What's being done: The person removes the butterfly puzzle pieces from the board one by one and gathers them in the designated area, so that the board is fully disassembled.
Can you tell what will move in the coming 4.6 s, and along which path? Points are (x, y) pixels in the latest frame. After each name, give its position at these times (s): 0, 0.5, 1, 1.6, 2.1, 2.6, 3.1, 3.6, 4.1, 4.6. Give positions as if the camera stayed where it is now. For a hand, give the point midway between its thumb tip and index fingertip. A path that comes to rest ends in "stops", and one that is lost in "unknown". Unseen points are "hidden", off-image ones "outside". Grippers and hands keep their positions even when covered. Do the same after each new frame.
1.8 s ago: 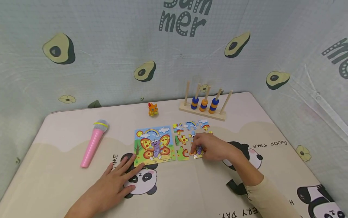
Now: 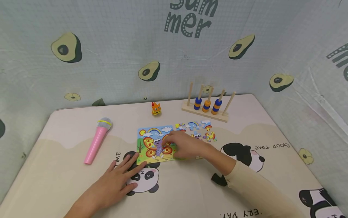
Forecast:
corner puzzle piece with orange wing: (169, 153) (169, 152) (168, 152) (168, 150) (175, 148) (184, 147) (193, 149) (205, 150) (214, 150) hidden
right hand: (166, 151) (165, 152) (165, 153) (167, 152) (173, 150) (181, 150) (191, 150) (202, 151) (211, 151) unknown

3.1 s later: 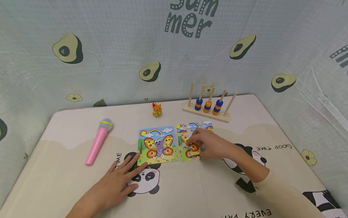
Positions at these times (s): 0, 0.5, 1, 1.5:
corner puzzle piece with orange wing: (194, 150) (206, 151) (215, 151) hidden
right hand: (192, 150) (203, 152) (212, 152) unknown

